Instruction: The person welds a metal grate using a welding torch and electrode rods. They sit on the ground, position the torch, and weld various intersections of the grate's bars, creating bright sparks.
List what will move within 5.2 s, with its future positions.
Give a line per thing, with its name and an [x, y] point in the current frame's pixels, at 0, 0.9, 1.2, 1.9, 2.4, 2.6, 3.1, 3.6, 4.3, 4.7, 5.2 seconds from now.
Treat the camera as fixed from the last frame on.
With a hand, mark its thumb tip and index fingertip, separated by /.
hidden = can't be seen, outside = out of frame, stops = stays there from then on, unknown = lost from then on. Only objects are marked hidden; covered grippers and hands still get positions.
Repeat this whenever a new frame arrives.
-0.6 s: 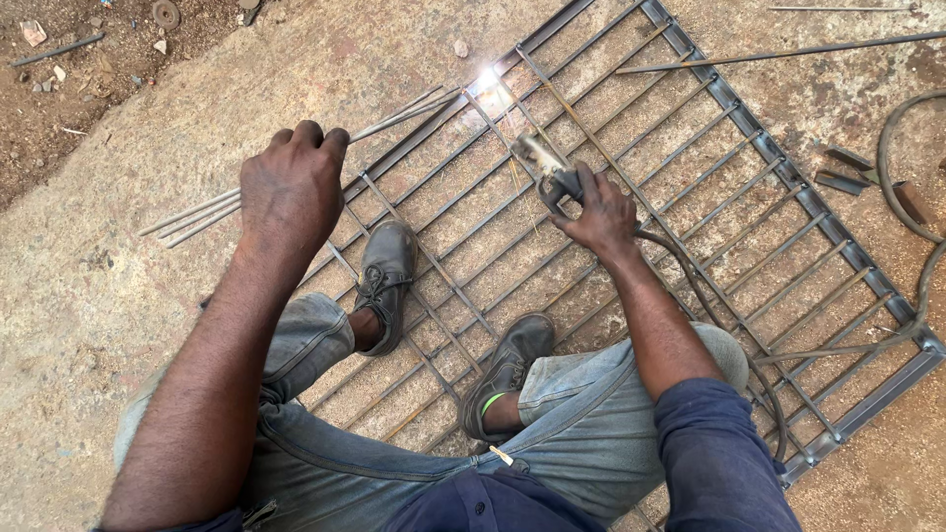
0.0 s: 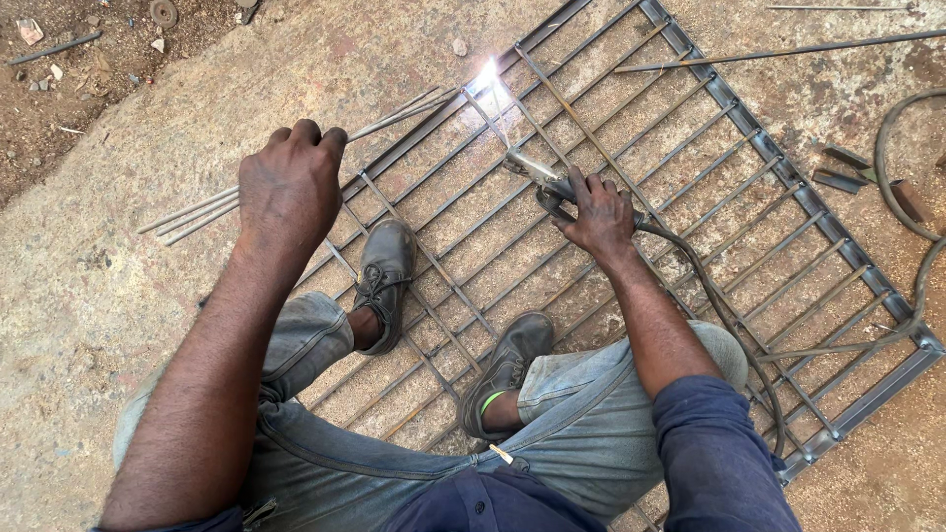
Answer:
welding electrode holder with rod and cable: [550, 182] [563, 163] [563, 164] [563, 164] [563, 166] [561, 165] [568, 157] [588, 151] [572, 159] stops
right hand: [555, 229]/[575, 167] [552, 213]/[591, 158] [552, 213]/[590, 158] [551, 211]/[590, 156] [549, 212]/[588, 158] [548, 212]/[587, 157] [554, 206]/[596, 148] [587, 196]/[618, 140] [575, 204]/[601, 148] stops

